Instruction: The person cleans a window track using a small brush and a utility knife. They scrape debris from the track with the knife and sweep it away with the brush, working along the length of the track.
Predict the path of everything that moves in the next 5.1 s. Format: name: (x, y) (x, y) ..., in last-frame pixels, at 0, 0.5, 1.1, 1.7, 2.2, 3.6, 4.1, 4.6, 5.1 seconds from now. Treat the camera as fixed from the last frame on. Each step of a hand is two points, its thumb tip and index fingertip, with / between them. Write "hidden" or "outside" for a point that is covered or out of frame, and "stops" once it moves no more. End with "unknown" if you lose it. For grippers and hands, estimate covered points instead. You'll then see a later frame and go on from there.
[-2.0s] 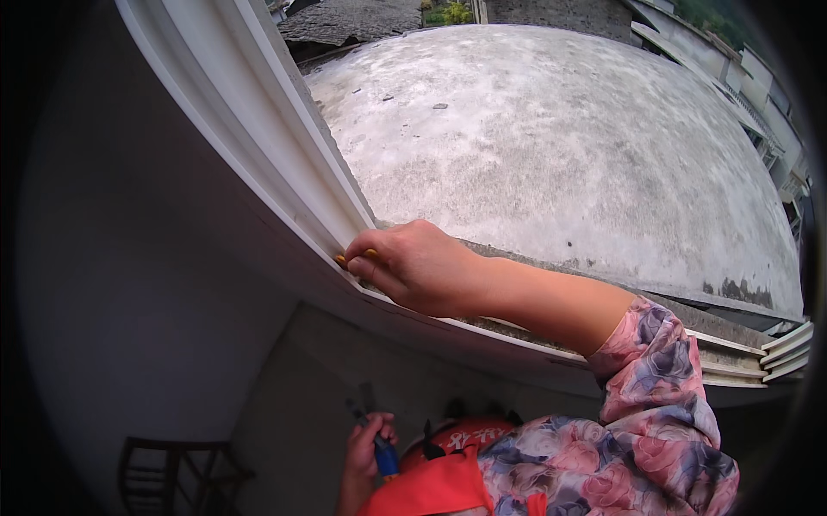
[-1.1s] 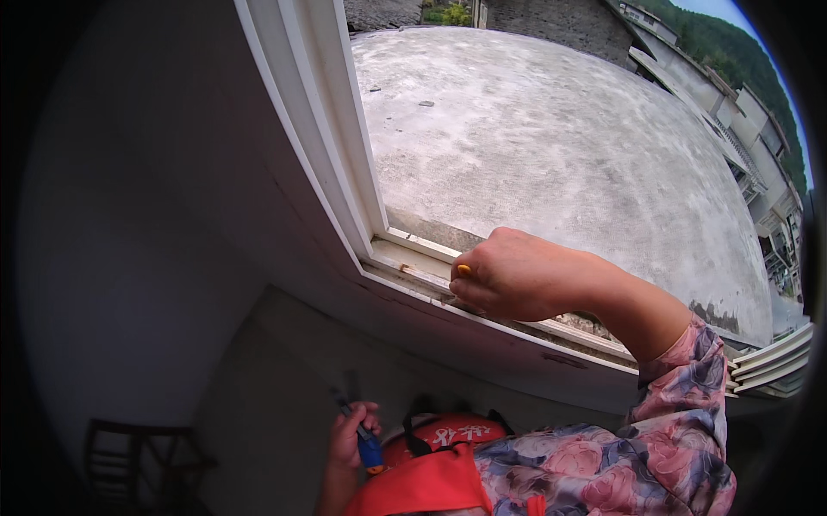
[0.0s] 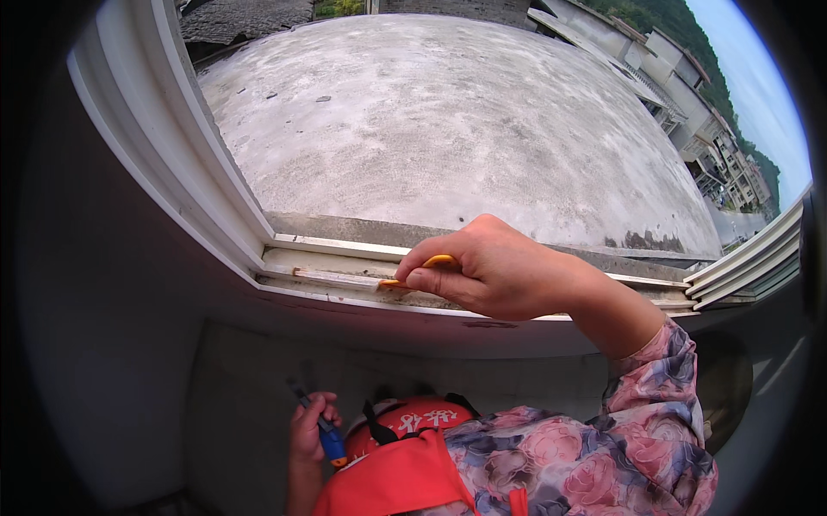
small yellow-handled brush: (411, 273) (493, 289) (574, 284) (452, 245) (432, 252) (295, 241) (387, 246) (414, 245) (332, 225)
blue-handled scraper and black knife bunch: (320, 421) (332, 414) (330, 413) (337, 414) (330, 415) (320, 419) (321, 423) (325, 424) (326, 429)
left hand: (318, 396)/(329, 398) (332, 385)/(343, 387) (327, 384)/(337, 386) (335, 383)/(347, 384) (327, 387)/(339, 389) (316, 395)/(328, 394) (314, 398)/(326, 397) (320, 399)/(332, 398) (322, 407)/(332, 405)
right hand: (419, 283)/(417, 283) (497, 293)/(492, 291) (579, 269)/(576, 279) (459, 236)/(455, 244) (432, 238)/(443, 257) (295, 252)/(301, 247) (376, 255)/(411, 258) (418, 251)/(424, 245) (313, 223)/(338, 229)

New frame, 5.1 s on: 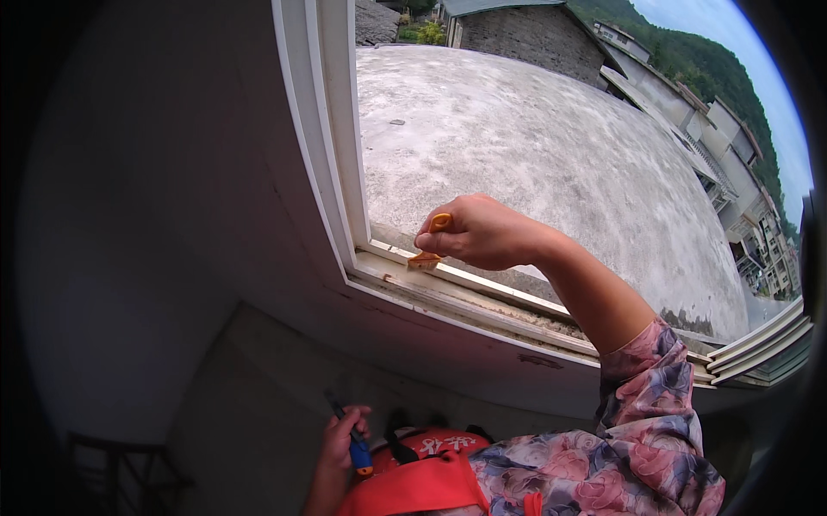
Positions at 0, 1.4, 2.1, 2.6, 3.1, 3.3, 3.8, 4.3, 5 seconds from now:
small yellow-handled brush: (430, 246) (369, 259) (371, 267) (432, 292) (442, 286) (494, 309) (561, 322) (580, 333) (609, 354)
blue-handled scraper and black knife bunch: (351, 432) (352, 434) (354, 435) (351, 432) (359, 425) (358, 422) (372, 430) (379, 423) (377, 401)
left hand: (355, 410)/(365, 411) (356, 415)/(366, 415) (355, 415)/(365, 416) (354, 410)/(365, 412) (362, 401)/(373, 404) (363, 398)/(374, 401) (385, 414)/(393, 416) (390, 422)/(398, 416) (385, 408)/(393, 401)
right hand: (416, 240)/(432, 251) (351, 255)/(371, 269) (361, 255)/(381, 274) (408, 279)/(428, 287) (447, 290)/(456, 296) (488, 306)/(495, 310) (558, 312)/(560, 327) (581, 328)/(575, 337) (616, 347)/(609, 353)

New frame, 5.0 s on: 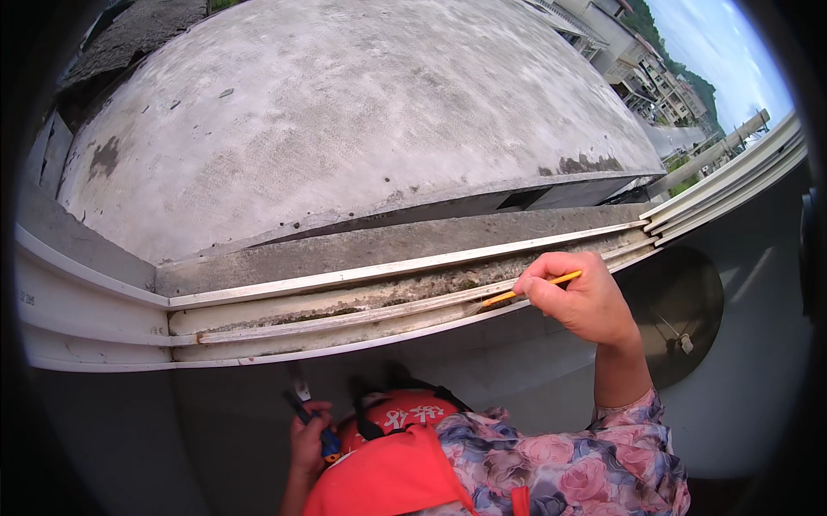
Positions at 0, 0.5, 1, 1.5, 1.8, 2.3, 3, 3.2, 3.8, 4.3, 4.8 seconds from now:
small yellow-handled brush: (519, 292) (560, 286) (225, 340) (261, 314) (431, 297) (230, 346) (201, 358) (325, 321) (501, 287) (365, 294) (426, 275)
left hand: (324, 418)/(326, 406) (328, 420)/(331, 412) (336, 421)/(337, 410) (326, 419)/(331, 414) (325, 425)/(329, 417) (326, 420)/(330, 410) (323, 425)/(326, 414) (319, 424)/(323, 414) (331, 419)/(337, 412) stops
right hand: (526, 281)/(519, 289) (575, 273)/(561, 280) (221, 364)/(224, 345) (268, 329)/(278, 326) (418, 304)/(417, 304) (233, 358)/(255, 344) (197, 374)/(211, 359) (331, 329)/(331, 318) (502, 297)/(489, 292) (374, 289)/(372, 296) (430, 265)/(431, 275)

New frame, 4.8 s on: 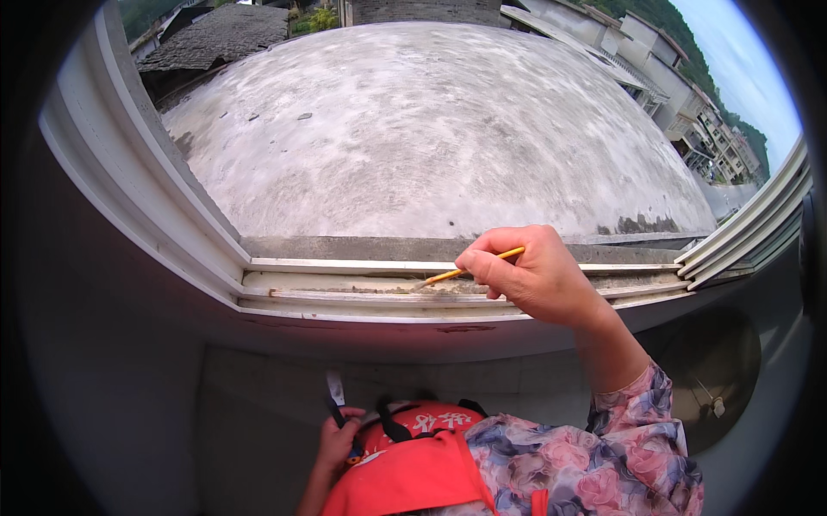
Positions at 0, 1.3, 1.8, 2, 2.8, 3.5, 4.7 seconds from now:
small yellow-handled brush: (463, 270) (338, 259) (387, 246) (359, 253) (555, 240) (565, 283) (569, 271)
blue-handled scraper and black knife bunch: (339, 412) (342, 422) (336, 425) (335, 420) (259, 419) (246, 271) (250, 275)
left hand: (358, 420)/(364, 414) (357, 438)/(360, 424) (353, 442)/(353, 427) (350, 440)/(351, 423) (271, 434)/(263, 417) (228, 285)/(241, 270) (248, 292)/(258, 284)
right hand: (467, 260)/(468, 272) (306, 244)/(331, 255) (351, 233)/(373, 249) (349, 243)/(369, 259) (565, 267)/(567, 253) (581, 320)/(581, 302) (579, 303)/(583, 291)

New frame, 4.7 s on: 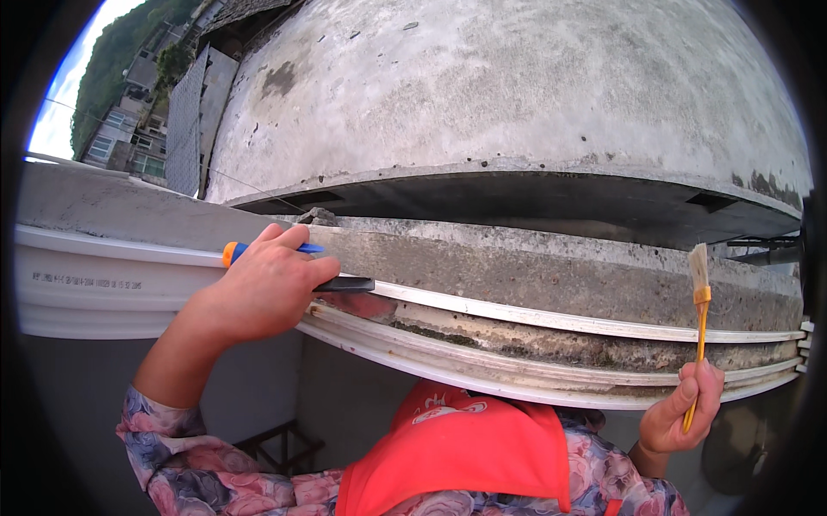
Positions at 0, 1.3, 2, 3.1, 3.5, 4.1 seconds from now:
blue-handled scraper and black knife bunch: (310, 275) (308, 302) (443, 327) (367, 301) (427, 310) (494, 304)
left hand: (308, 294)/(319, 284) (315, 320)/(306, 305) (444, 348)/(450, 335) (387, 305)/(367, 299) (444, 315)/(421, 311) (519, 312)/(503, 307)
right hand: (691, 383)/(703, 365) (679, 393)/(693, 376) (686, 401)/(702, 380) (686, 381)/(698, 367) (682, 377)/(695, 367) (681, 367)/(695, 362)

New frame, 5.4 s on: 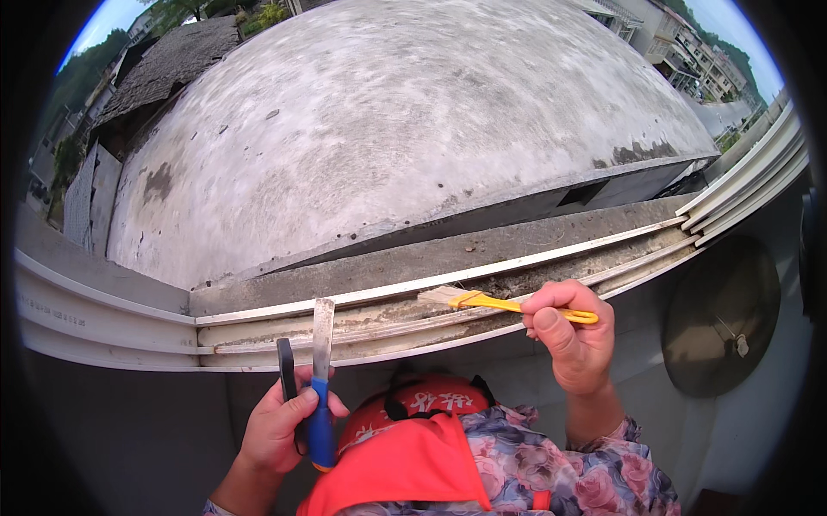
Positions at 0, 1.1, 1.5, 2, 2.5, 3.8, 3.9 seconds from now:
small yellow-handled brush: (505, 304) (251, 318) (290, 316) (392, 283) (587, 244) (646, 262) (640, 258)
blue-handled scraper and black knife bunch: (311, 384) (246, 403) (221, 410) (213, 374) (228, 329) (461, 282) (469, 282)
left hand: (309, 388)/(325, 371) (271, 433)/(247, 398) (241, 433)/(216, 407) (211, 408)/(201, 380) (222, 348)/(219, 333) (448, 296)/(442, 282) (453, 294)/(446, 281)
right hand: (536, 315)/(526, 304) (242, 329)/(246, 316) (284, 325)/(296, 317) (409, 267)/(406, 271) (619, 250)/(603, 242) (671, 247)/(654, 249) (664, 238)/(650, 245)

